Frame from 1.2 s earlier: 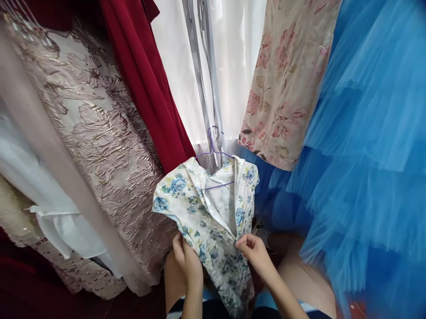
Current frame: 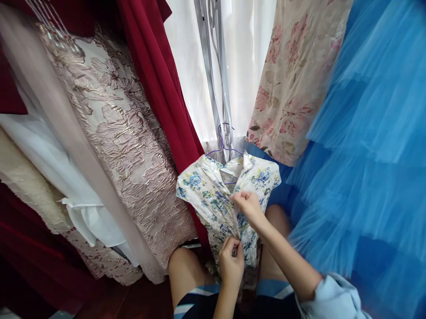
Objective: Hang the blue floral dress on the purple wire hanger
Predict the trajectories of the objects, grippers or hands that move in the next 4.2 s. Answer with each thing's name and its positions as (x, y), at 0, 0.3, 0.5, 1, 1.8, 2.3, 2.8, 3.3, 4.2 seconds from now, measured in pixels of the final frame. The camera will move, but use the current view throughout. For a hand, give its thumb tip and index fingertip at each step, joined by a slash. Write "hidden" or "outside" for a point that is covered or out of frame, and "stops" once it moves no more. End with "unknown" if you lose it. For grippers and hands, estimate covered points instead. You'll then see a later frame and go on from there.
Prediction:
blue floral dress: (223, 208) (226, 208) (226, 206) (229, 208) (222, 203) (238, 216) (250, 246) (237, 227) (219, 216)
left hand: (240, 243)/(242, 250) (243, 243)/(244, 251) (241, 236)/(242, 239) (226, 167)/(229, 166) (169, 165)/(169, 168) (212, 203)/(214, 204) (241, 225)/(244, 219) (193, 233)/(199, 236) (188, 160)/(191, 156)
right hand: (232, 198)/(240, 205) (226, 166)/(233, 173) (227, 165)/(232, 172) (230, 170)/(234, 174) (234, 205)/(234, 207) (236, 231)/(231, 221) (249, 218)/(249, 219) (244, 177)/(244, 180) (242, 190)/(245, 193)

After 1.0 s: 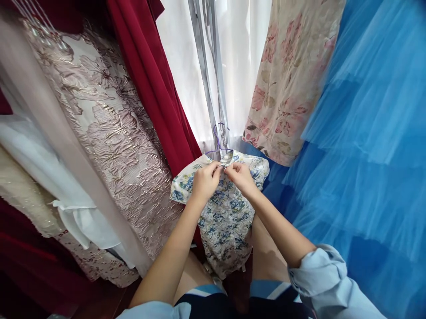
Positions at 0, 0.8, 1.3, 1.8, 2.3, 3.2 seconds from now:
blue floral dress: (224, 208) (218, 203) (234, 216) (245, 246) (232, 226) (214, 217)
purple wire hanger: (220, 152) (220, 152) (220, 152) (220, 152) (220, 152) (221, 167)
left hand: (221, 168)/(224, 166) (164, 166)/(164, 168) (208, 203)/(209, 204) (236, 225)/(240, 219) (189, 233)/(195, 237) (183, 160)/(186, 156)
right hand: (225, 170)/(229, 175) (229, 205)/(229, 207) (232, 231)/(227, 221) (244, 219)/(244, 219) (240, 177)/(240, 180) (238, 190)/(241, 193)

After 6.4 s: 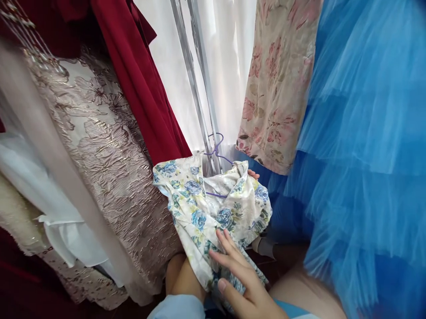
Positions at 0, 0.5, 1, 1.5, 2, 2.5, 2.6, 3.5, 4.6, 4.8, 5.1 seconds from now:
blue floral dress: (212, 217) (209, 217) (218, 216) (225, 210) (224, 219) (225, 216) (224, 215) (228, 217) (241, 207) stops
right hand: (221, 283)/(211, 253) (227, 268)/(217, 249) (229, 250)/(226, 239) (236, 232)/(238, 233) (233, 239)/(238, 247) (227, 223)/(231, 234) (224, 210)/(227, 220) (225, 172)/(226, 175) (237, 216)/(238, 219) (237, 220)/(236, 210) (222, 220)/(217, 204)

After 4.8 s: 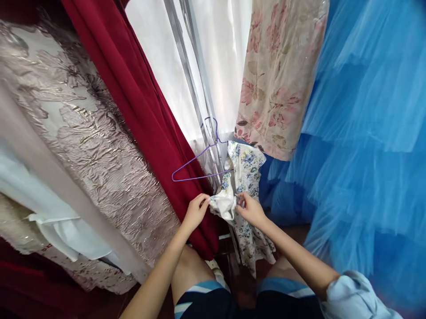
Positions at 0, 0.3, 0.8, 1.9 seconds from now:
blue floral dress: (245, 195) (244, 193) (251, 215) (209, 220)
left hand: (210, 198)/(212, 201) (227, 181)/(229, 181) (218, 193)/(219, 181) (158, 184)/(167, 181)
right hand: (239, 206)/(237, 197) (224, 207)/(218, 192) (237, 196)/(237, 196) (230, 176)/(239, 181)

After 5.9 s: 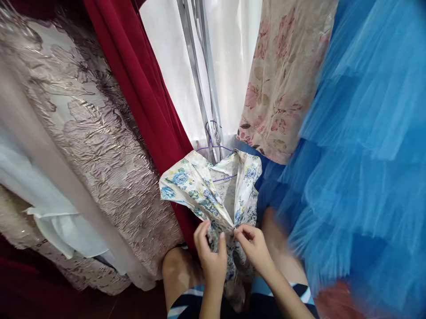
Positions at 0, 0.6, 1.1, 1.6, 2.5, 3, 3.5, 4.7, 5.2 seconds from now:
blue floral dress: (217, 202) (217, 203) (215, 201) (218, 206) (219, 204) (211, 192) (237, 221) (227, 224) (217, 200)
left hand: (222, 234)/(210, 222) (233, 238)/(234, 243) (226, 226)/(227, 219) (215, 155)/(216, 162) (212, 160)/(213, 165) (155, 146)/(157, 154) (206, 199)/(205, 204) (200, 224)/(203, 227) (160, 184)/(165, 178)
right hand: (235, 230)/(238, 243) (231, 192)/(231, 195) (222, 159)/(224, 163) (222, 163)/(224, 167) (215, 161)/(217, 165) (222, 197)/(225, 200) (234, 223)/(231, 216) (232, 168)/(234, 170) (249, 161)/(248, 160)

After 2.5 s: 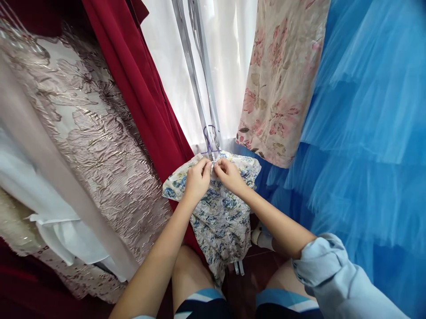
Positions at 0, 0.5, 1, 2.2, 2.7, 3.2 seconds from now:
blue floral dress: (218, 208) (210, 197) (236, 225) (227, 228) (216, 204) (229, 209)
purple wire hanger: (211, 151) (211, 151) (211, 151) (211, 151) (211, 151) (213, 162)
left hand: (211, 165)/(212, 169) (155, 152)/(157, 160) (205, 203)/(205, 209) (200, 229)/(203, 231) (160, 189)/(165, 183) (185, 169)/(180, 163)
right hand: (214, 166)/(216, 169) (221, 201)/(224, 204) (234, 227)/(231, 220) (231, 172)/(233, 174) (247, 165)/(247, 164) (250, 164)/(247, 174)

